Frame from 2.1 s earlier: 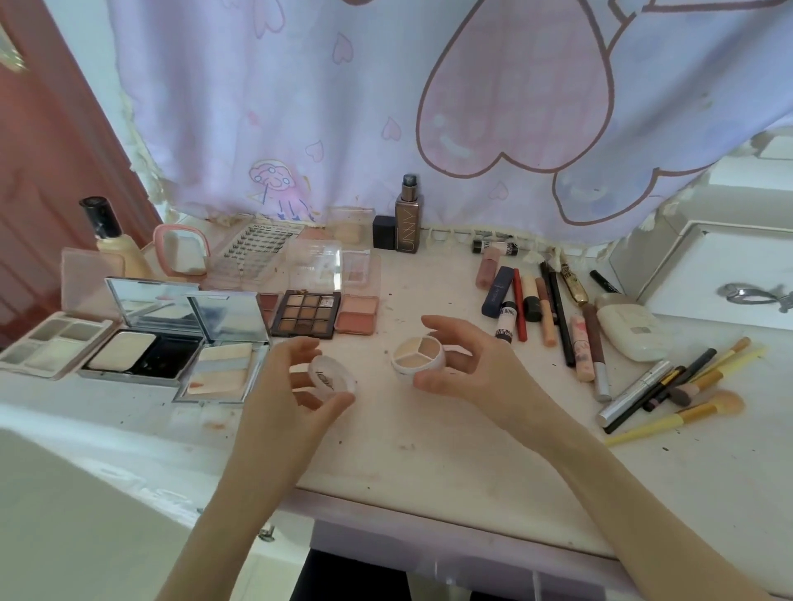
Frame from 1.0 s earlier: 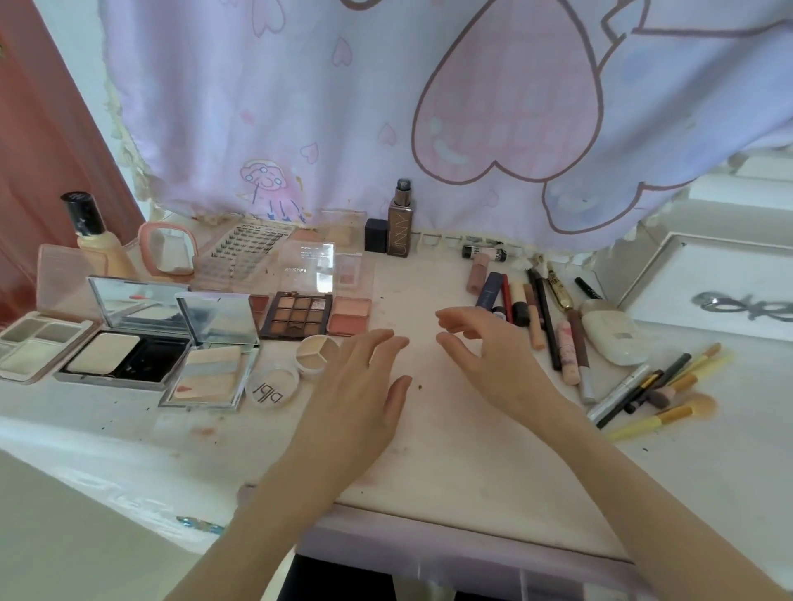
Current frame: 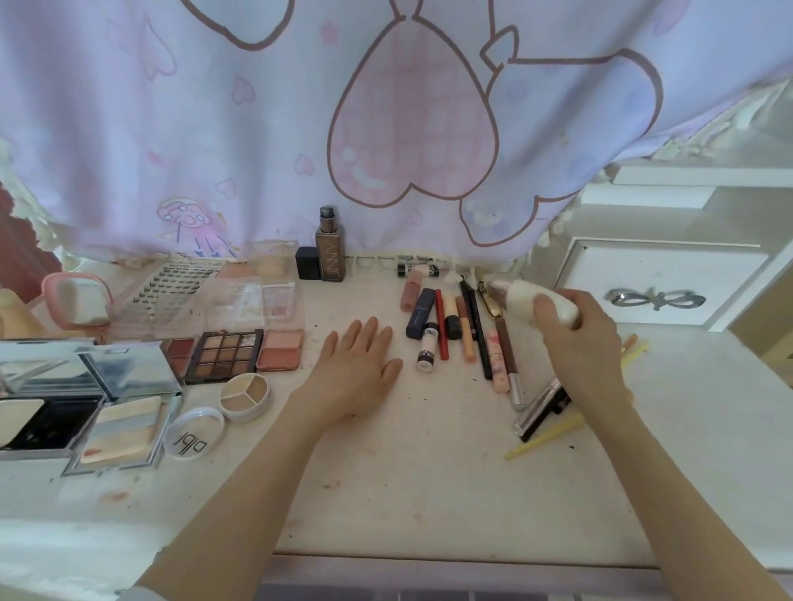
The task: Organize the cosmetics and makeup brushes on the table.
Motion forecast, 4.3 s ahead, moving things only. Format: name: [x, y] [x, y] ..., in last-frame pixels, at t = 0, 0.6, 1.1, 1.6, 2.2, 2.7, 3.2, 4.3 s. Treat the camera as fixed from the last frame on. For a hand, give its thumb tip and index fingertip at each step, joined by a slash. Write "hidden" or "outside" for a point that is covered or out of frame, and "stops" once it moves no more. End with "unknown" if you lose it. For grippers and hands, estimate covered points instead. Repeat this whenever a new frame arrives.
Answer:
cream-white squeeze bottle: [543, 305] [438, 330] [412, 320] [391, 340] [420, 319] [358, 261] [328, 272] [321, 267]
oval white bottle cap: [504, 291] [406, 330] [367, 315] [343, 328] [327, 306] [271, 282] [262, 280] [338, 291]
left hand: [396, 354]/[389, 319] [427, 342]/[408, 310] [380, 322]/[378, 298] [351, 306]/[355, 317] [337, 302]/[330, 281] [287, 288]/[267, 271] [282, 292]/[258, 270] [286, 298]/[269, 273]
right hand: [538, 299]/[540, 296] [439, 301]/[430, 311] [399, 311]/[396, 313] [384, 353]/[395, 324] [422, 324]/[429, 304] [355, 268]/[360, 261] [322, 288]/[340, 271] [345, 300]/[346, 289]

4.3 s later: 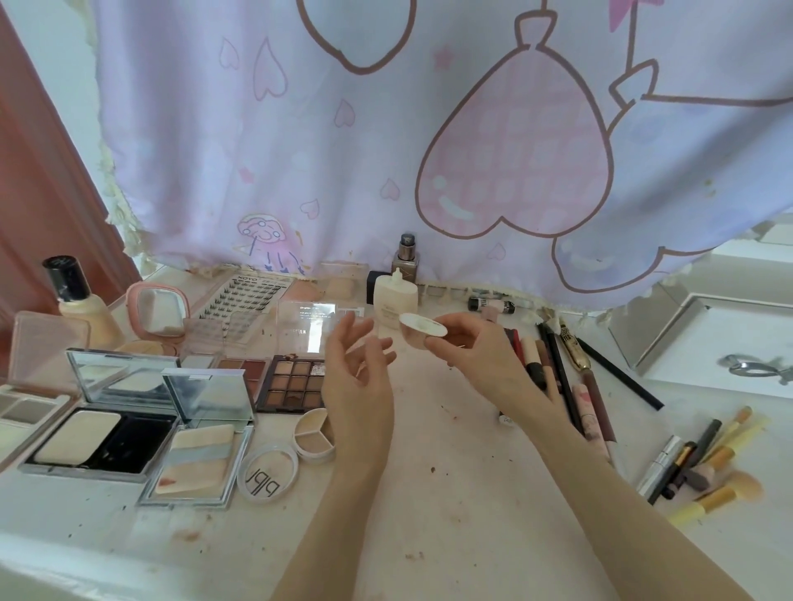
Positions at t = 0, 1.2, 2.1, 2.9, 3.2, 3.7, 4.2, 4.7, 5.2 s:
oval white bottle cap: [421, 328] [393, 323] stops
pale pink lip tube with black ends: [491, 305] [491, 305] [491, 305] [491, 305] [491, 305] [507, 315] [517, 331] [542, 337] [530, 329]
dusty pink lip gloss: [488, 315] [488, 315] hidden [497, 317] [505, 322] [517, 331] [529, 338] [559, 353] [557, 352]
navy lip gloss tube: [508, 338] [508, 338] hidden [505, 356] [535, 340] [546, 340] [542, 355] [577, 368] [574, 365]
pale pink lip tube with black ends: [511, 402] [511, 402] [511, 402] [540, 382] [557, 365] [563, 368] [577, 364] [605, 363] [603, 364]
bunch of makeup pencils and slim tubes: [559, 375] [559, 375] [559, 375] [595, 352] [611, 340] [620, 337] [613, 339] [623, 334] [629, 338]
thin black eyeliner pencil: [621, 374] [621, 374] [621, 374] [621, 374] [633, 366] [635, 358] [631, 347] [633, 356] [636, 365]
left hand: [371, 334]/[355, 306] [354, 335]/[367, 318] [399, 341]/[410, 322] [497, 340]/[499, 322] [532, 336]/[533, 315] [537, 330]/[525, 318] [535, 343]/[529, 321] [560, 336]/[549, 326] [541, 333]/[525, 350]
right hand: [425, 337]/[425, 325] [389, 328]/[400, 323] [467, 327]/[456, 326] [536, 391]/[531, 354] [558, 377]/[558, 339] [562, 376]/[560, 337] [576, 374]/[583, 333] [589, 369]/[597, 329] [591, 370]/[594, 338]

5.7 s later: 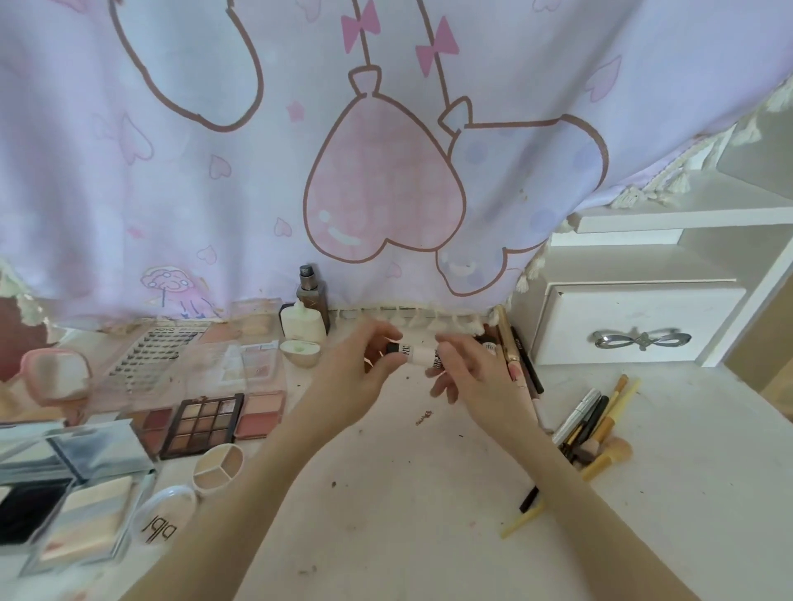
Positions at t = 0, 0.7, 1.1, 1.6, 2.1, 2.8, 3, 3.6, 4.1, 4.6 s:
pale pink lip tube with black ends: [416, 354] [378, 378] [384, 396] [387, 385] [391, 378] [385, 374] [368, 384] [365, 396] [373, 346] [340, 330]
left hand: [403, 349]/[404, 339] [346, 350]/[340, 380] [355, 364]/[347, 399] [359, 342]/[368, 401] [372, 357]/[372, 361] [359, 354]/[364, 353] [343, 343]/[350, 355] [349, 345]/[348, 368] [337, 367]/[350, 371] [347, 387]/[363, 394]
right hand: [437, 346]/[429, 343] [396, 354]/[394, 377] [380, 366]/[376, 410] [391, 356]/[385, 398] [397, 352]/[396, 386] [391, 369]/[389, 371] [370, 395]/[371, 380] [370, 407]/[368, 392] [375, 345]/[383, 364] [356, 335]/[347, 334]

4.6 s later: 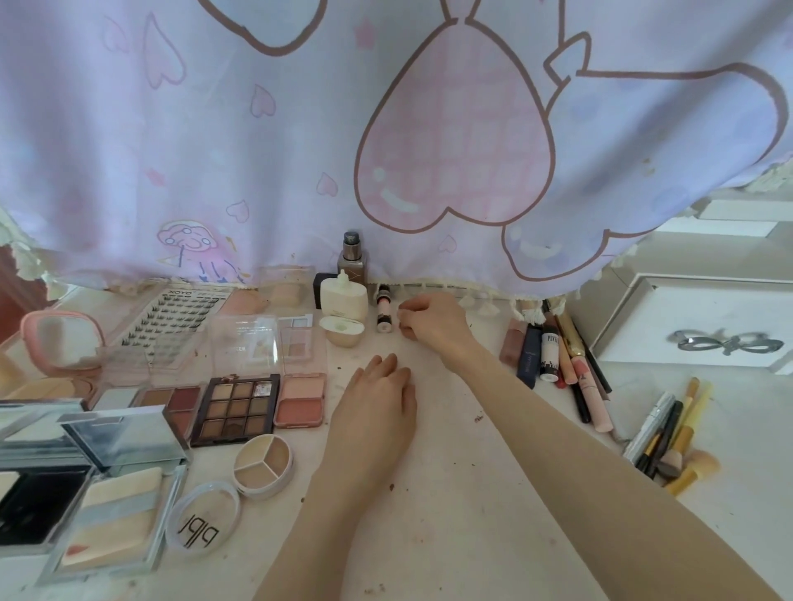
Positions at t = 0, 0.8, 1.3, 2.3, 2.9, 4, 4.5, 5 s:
dusty pink lip gloss: [513, 343] [468, 329] [448, 360] [432, 373] [428, 375] [439, 370] [439, 365] [446, 360]
left hand: [408, 380]/[409, 382] [415, 385]/[414, 350] [432, 345]/[435, 358] [398, 338]/[409, 361] [402, 331]/[404, 364] [406, 331]/[408, 364] [414, 336]/[414, 348] [434, 355]/[430, 331]
right hand: [400, 314]/[389, 313] [483, 345]/[481, 327] [466, 329]/[437, 356] [442, 370]/[441, 361] [436, 382]/[426, 363] [445, 377]/[447, 352] [447, 368]/[433, 346] [462, 364]/[447, 345]

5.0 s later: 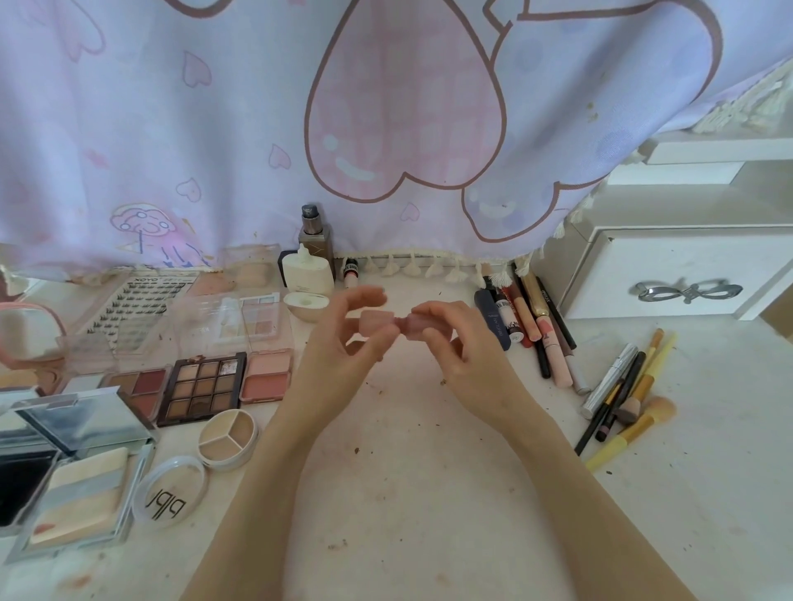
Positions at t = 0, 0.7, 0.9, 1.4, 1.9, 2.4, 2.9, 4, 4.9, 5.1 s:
dusty pink lip gloss: [403, 325] [399, 329] [422, 300] [364, 283] stops
navy lip gloss tube: [492, 318] [492, 318] [492, 318] [492, 318] [492, 318] [486, 311] [420, 327] [457, 340] [423, 283] [416, 297]
navy applicator cap: hidden hidden hidden hidden hidden hidden hidden [374, 315] [401, 313] [403, 312]
left hand: [392, 321]/[388, 298] [349, 295]/[369, 329] [374, 336]/[369, 318] [385, 357]/[369, 316] [386, 358]/[373, 317] [390, 359]/[375, 318] [388, 325]/[382, 283] [372, 324]/[362, 320] [378, 330]/[391, 313] [387, 337]/[404, 323]
right hand: [423, 329]/[407, 311] [419, 330]/[407, 313] [429, 297]/[432, 306] [360, 267]/[372, 301] [371, 280]/[379, 302] [487, 320]/[507, 313] [429, 338]/[429, 330] [433, 340]/[431, 318] [420, 278]/[429, 271] [418, 289]/[429, 282]

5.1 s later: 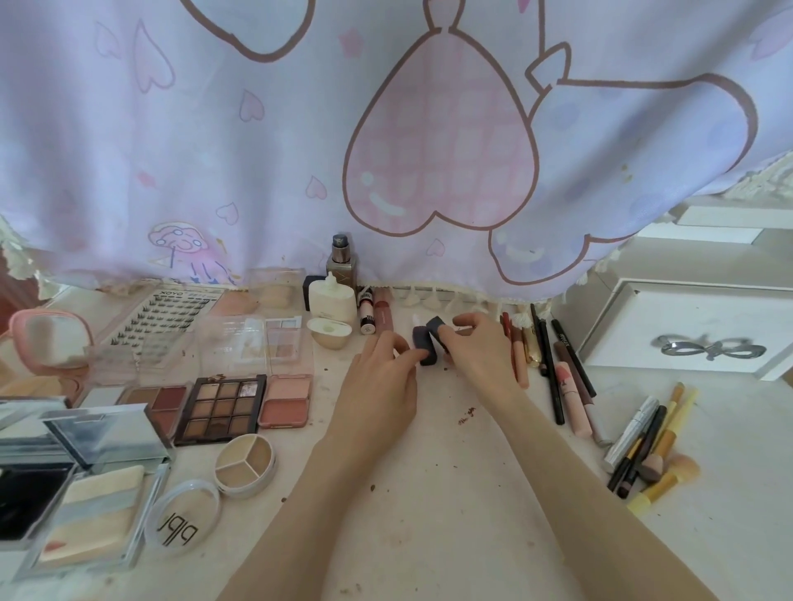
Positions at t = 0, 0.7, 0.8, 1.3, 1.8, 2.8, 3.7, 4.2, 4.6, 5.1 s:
navy lip gloss tube: [439, 332] [416, 308] [404, 304] [397, 310] stops
navy applicator cap: [424, 346] [401, 326] stops
pale pink lip tube with black ends: [511, 362] [511, 362] [511, 362] [511, 362] [492, 338] [490, 363] [467, 375] [487, 379] [515, 372] [511, 372]
left hand: [407, 370]/[423, 357] [395, 359]/[403, 339] [396, 358]/[405, 343] [396, 354]/[406, 341] [404, 362]/[410, 342] [406, 343]/[421, 352] [377, 334]/[385, 371] [396, 349]/[393, 388] [435, 370]/[435, 348] [422, 356]/[427, 375]
right hand: [439, 324]/[450, 317] [415, 303]/[426, 295] [403, 299]/[417, 292] [407, 289]/[409, 295] [491, 335]/[499, 332] [444, 334]/[439, 377] [423, 336]/[438, 386] [443, 335]/[458, 384] [471, 326]/[479, 372] [461, 325]/[473, 368]

